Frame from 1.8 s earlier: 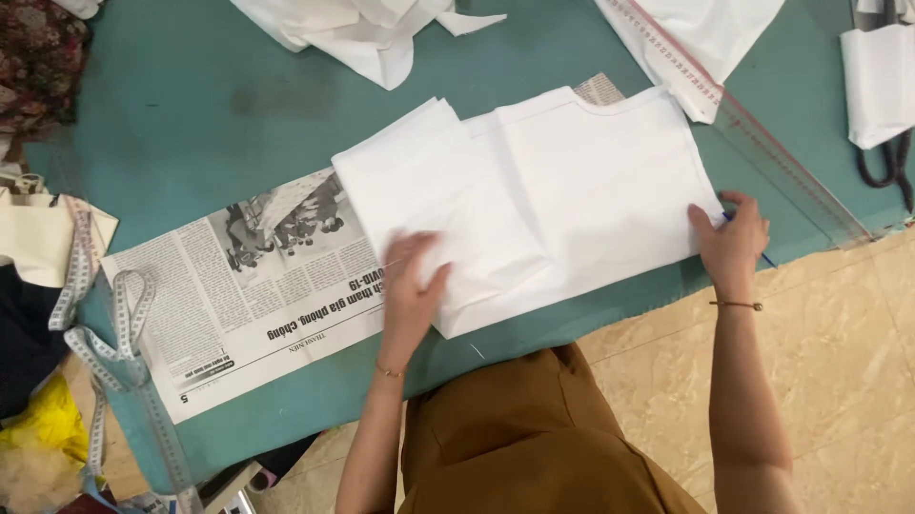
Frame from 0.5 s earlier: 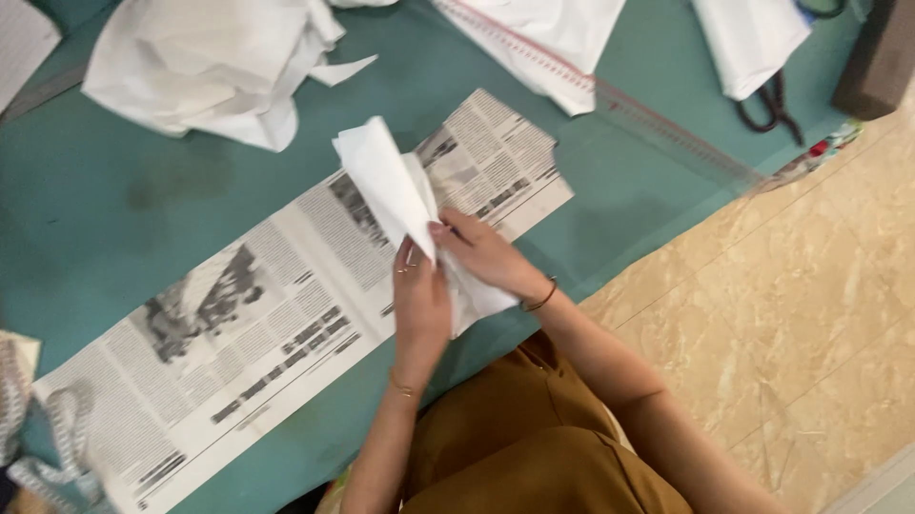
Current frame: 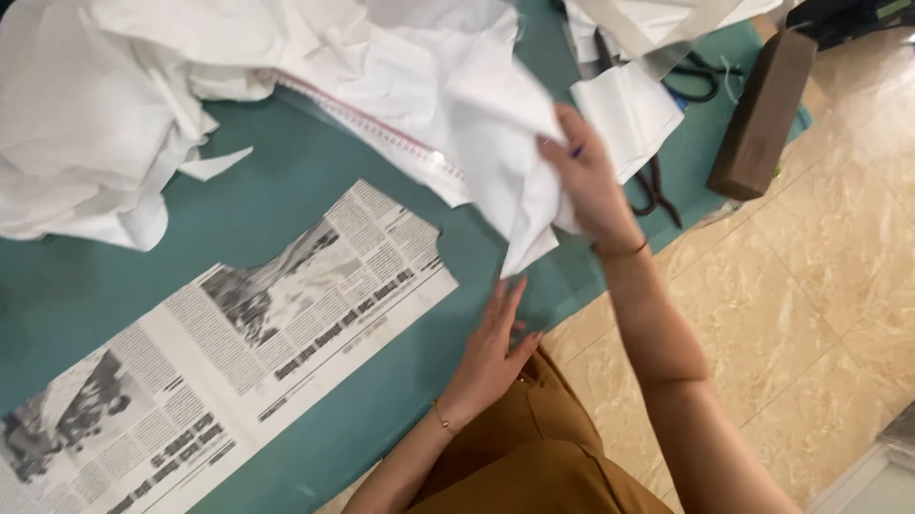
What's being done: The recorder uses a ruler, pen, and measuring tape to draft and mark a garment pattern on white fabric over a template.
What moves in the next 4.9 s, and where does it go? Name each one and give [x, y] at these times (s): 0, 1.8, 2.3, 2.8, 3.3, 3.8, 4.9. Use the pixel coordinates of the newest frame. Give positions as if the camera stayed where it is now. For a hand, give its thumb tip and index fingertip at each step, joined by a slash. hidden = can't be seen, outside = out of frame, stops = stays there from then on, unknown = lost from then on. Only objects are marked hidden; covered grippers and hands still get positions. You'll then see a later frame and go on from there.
folded white fabric piece: [512, 150] [389, 172] stops
white fabric panel with blue lines: hidden hidden [276, 339] [228, 334] [265, 314] [255, 329] [288, 356]
blue pen: [576, 150] hidden [323, 259] [291, 349] [385, 231] [238, 289] hidden
left hand: [538, 334]/[523, 275] [423, 266]/[395, 238] [240, 363]/[257, 332] [210, 348]/[242, 322] [201, 355]/[238, 328] [195, 360]/[226, 332] [177, 422]/[184, 401]

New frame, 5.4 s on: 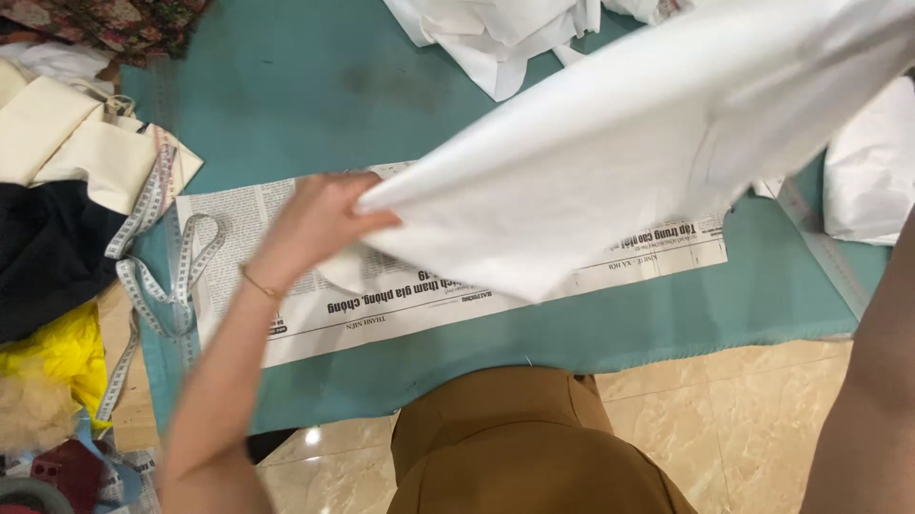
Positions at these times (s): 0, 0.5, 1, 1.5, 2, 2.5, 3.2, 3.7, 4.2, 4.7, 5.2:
white fabric panel with blue lines: [629, 157] [481, 173] [437, 244] [443, 262] [488, 260] [464, 261] [480, 267] [499, 248] [500, 242] [505, 237] [529, 241]
blue pen: hidden hidden [734, 252] [690, 228] [788, 268] [763, 226] [860, 267] [883, 279] stops
long clear ruler with red markings: [808, 228] [808, 228] [808, 228] [808, 228] [808, 228] [808, 228] [870, 168] outside outside outside outside
left hand: [394, 217]/[383, 198] [202, 291]/[162, 313] [255, 361]/[263, 356] [250, 371]/[259, 365] [301, 380]/[307, 363] [302, 407]/[287, 375] [542, 273]/[539, 232] [716, 170]/[674, 163] [700, 186]/[669, 165] [709, 188]/[674, 180] [746, 160]/[782, 132]

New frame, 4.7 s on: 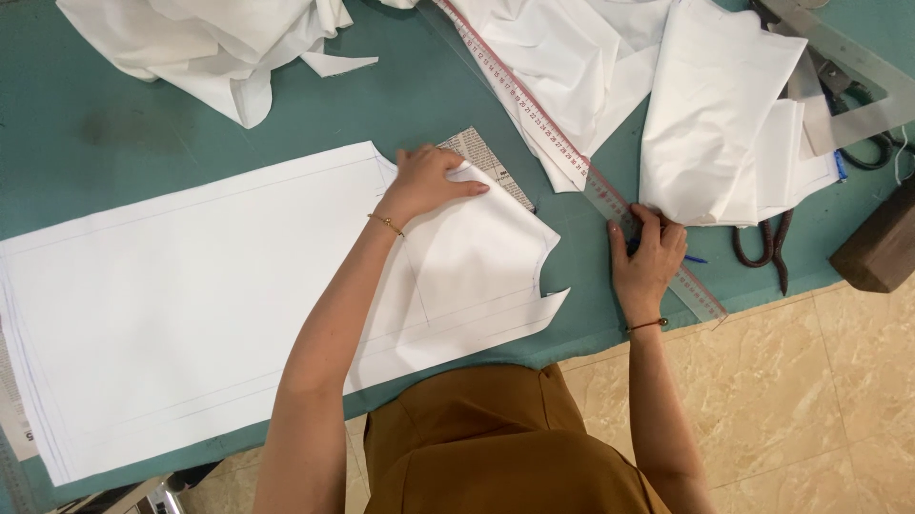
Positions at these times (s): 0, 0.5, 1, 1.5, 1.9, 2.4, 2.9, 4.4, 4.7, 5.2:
white fabric panel with blue lines: [265, 303] [263, 313] [257, 315] [276, 307] [277, 310] [266, 306] [252, 317] [266, 297] [264, 298] [272, 310]
blue pen: [678, 256] [679, 255] [708, 269] [693, 281] [670, 256] [639, 188] [676, 205] hidden [686, 295] [680, 329]
long clear ruler with red markings: [578, 160] [577, 163] [592, 167] [627, 171] [602, 164] [591, 127] [628, 128] hidden [623, 149] [611, 205]
loose crumpled white cloth: [569, 79] [569, 79] [569, 79] [569, 79] [569, 79] [569, 79] [569, 79] [588, 86] [600, 85] [600, 85]
left hand: [488, 195]/[460, 191] [496, 167]/[524, 130] [511, 187]/[519, 160] [546, 211]/[536, 199] [539, 210]/[534, 210] [445, 277]/[439, 277] [534, 239]/[523, 226] [459, 283]/[456, 287] [450, 289]/[445, 293] [552, 252]/[550, 228]
right hand: [611, 226]/[634, 207] [608, 225]/[638, 207] [635, 231]/[657, 239] [641, 242]/[668, 236] [596, 229]/[636, 205] [587, 160]/[610, 158] [620, 160]/[647, 156] [693, 306]/[690, 282] [672, 284]/[685, 254] [641, 338]/[662, 318]

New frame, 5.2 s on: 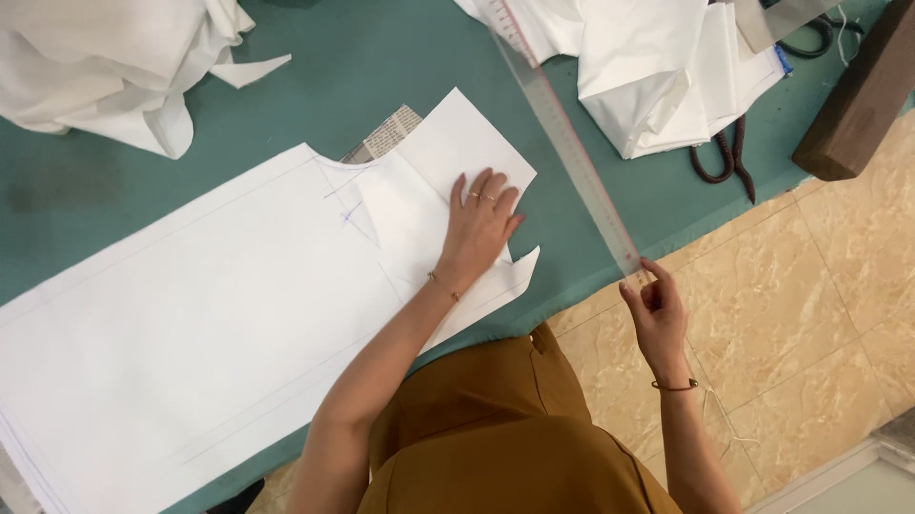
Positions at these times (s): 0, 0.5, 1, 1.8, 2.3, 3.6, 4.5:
blue pen: [661, 269] [660, 304] [669, 281] [573, 169] [539, 129] [497, 101] [524, 152]
long clear ruler with red markings: [572, 157] [553, 224] stops
left hand: [520, 216]/[512, 192] [501, 193]/[476, 147] [516, 198]/[474, 144] stops
right hand: [625, 285]/[643, 262] [597, 297]/[619, 268] [650, 267]/[654, 247] [590, 168]/[575, 168] [551, 124]/[534, 121] [508, 97]/[496, 93] [529, 147]/[520, 148]

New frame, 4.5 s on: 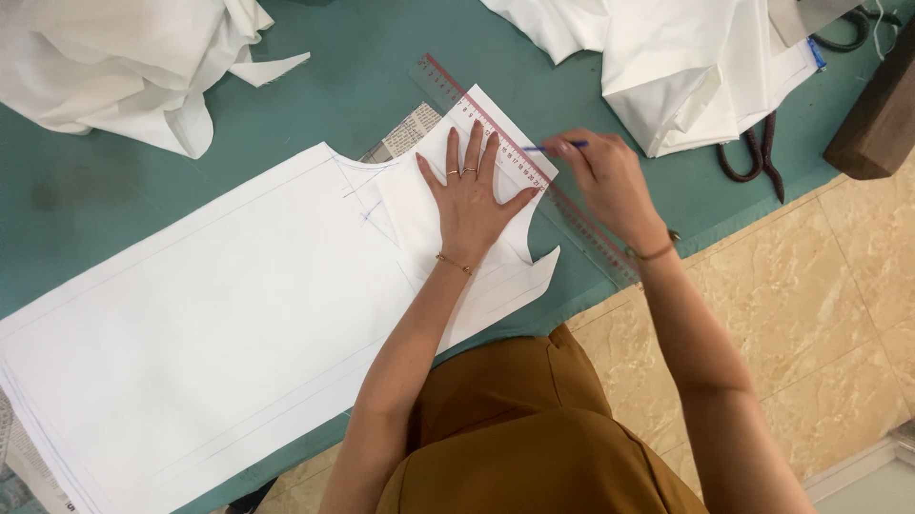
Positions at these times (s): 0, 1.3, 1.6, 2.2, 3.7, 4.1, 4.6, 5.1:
white fabric panel with blue lines: [257, 328] [257, 328] [257, 328] [259, 315] [286, 307] [282, 316] stops
blue pen: [555, 146] [628, 263] [528, 269] [438, 300] [300, 243] [324, 270] [369, 126] [308, 136]
long clear ruler with red markings: [572, 221] [516, 173] [411, 210] [295, 232] [149, 162] [149, 162] [181, 144] [140, 185]
left hand: [538, 192]/[494, 139] [260, 225]/[247, 223] [229, 239]/[222, 241] [169, 235]/[157, 240] [216, 341]/[213, 340] [187, 390]/[181, 385] [143, 364]/[95, 350] [39, 364]/outside
right hand: [561, 140]/[551, 141] [589, 265]/[604, 238] [498, 279]/[503, 247] [409, 306]/[410, 275] [285, 289]/[262, 264] [311, 312]/[300, 298] [354, 153]/[327, 123] [326, 172]/[300, 142]

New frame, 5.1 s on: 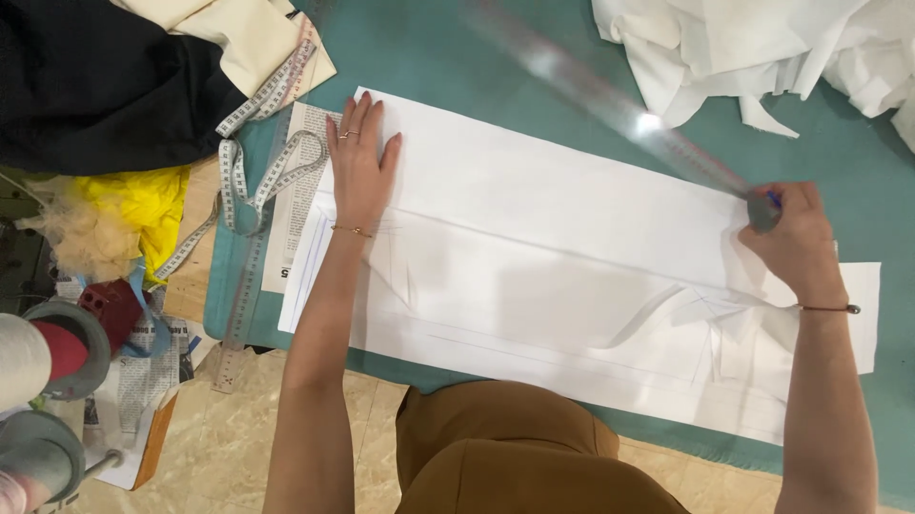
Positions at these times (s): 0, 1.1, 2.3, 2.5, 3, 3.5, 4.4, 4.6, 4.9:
blue pen: [775, 201] [803, 269] [797, 266] [730, 216] [421, 100] [397, 97] [354, 80] [373, 88] [509, 123]
long clear ruler with red markings: [622, 107] [566, 173] [562, 172] [548, 165] [534, 167] [537, 167] [549, 176] stops
left hand: [398, 139]/[382, 107] [403, 132]/[366, 103] [408, 135]/[371, 112] [401, 140]/[389, 127] [427, 158]/[408, 120] [431, 160]/[417, 126] [487, 191]/[479, 154] [502, 210]/[477, 157] [521, 211]/[497, 162]
right hand: [744, 231]/[761, 197] [744, 252]/[766, 232] [747, 248]/[764, 225] [716, 207]/[699, 197] [429, 93]/[415, 97] [401, 92]/[388, 93] [351, 72]/[351, 75] [372, 80]/[374, 86] [509, 116]/[508, 119]

